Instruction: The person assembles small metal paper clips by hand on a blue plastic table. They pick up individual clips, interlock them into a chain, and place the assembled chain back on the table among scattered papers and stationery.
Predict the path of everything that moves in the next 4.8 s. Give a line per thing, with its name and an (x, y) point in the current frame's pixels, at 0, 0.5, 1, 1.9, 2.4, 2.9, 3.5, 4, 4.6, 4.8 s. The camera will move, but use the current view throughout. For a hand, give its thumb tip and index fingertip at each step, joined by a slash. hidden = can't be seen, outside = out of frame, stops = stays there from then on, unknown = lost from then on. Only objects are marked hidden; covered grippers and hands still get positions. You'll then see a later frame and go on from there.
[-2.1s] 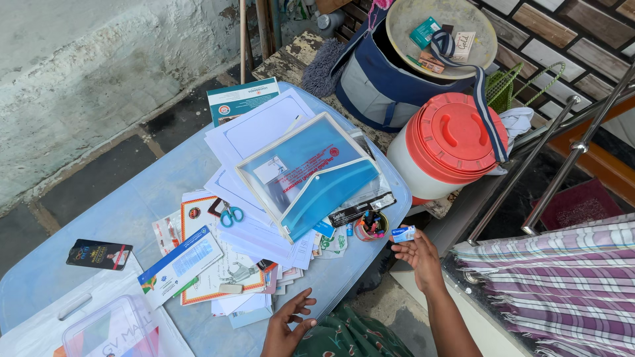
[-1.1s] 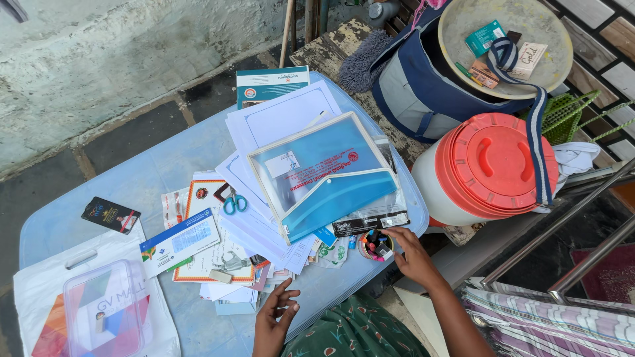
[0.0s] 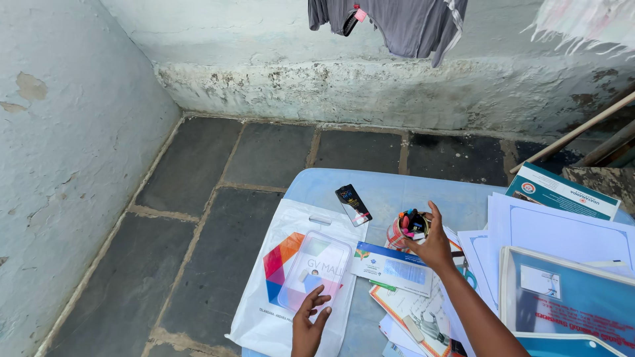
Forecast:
small blue and white box: hidden (387, 205) (383, 184) stops
red pen cup with pens: (408, 231) (385, 205) (382, 185) stops
black screen protector package: (353, 204) (353, 204) (341, 196) (428, 285) (464, 297) (403, 303) (394, 309) (387, 319) (375, 320) (375, 320)
left hand: (329, 311)/(322, 287) (298, 279)/(290, 259) (328, 286)/(313, 252) (308, 296)/(288, 258) (378, 298)/(363, 273) (377, 319)/(369, 311) (402, 326)/(377, 286) (380, 330)/(371, 304) outside outside
right hand: (402, 242)/(431, 201) (376, 210)/(400, 183) (337, 216)/(351, 194) (446, 291)/(441, 290) (471, 324)/(477, 311) outside outside outside outside/(460, 349) outside/(447, 340)

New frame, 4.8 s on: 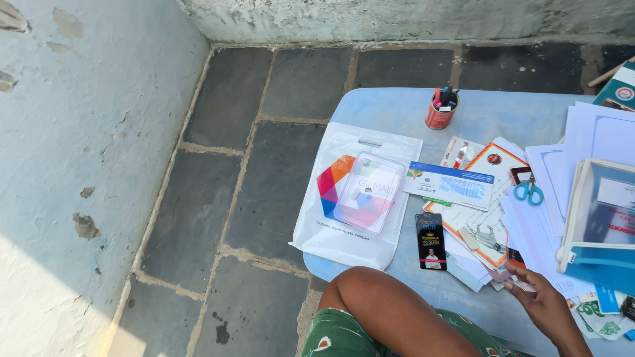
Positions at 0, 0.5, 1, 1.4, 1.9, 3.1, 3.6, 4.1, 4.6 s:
left hand: outside (403, 223)/(361, 183) (417, 258)/(400, 238) (420, 246)/(410, 233) (433, 245)/(426, 224) unknown
right hand: (506, 284)/(507, 267) (466, 270)/(468, 255) (449, 289)/(455, 270) (500, 318)/(506, 304) outside/(579, 348) outside outside outside (613, 309)/(626, 315)

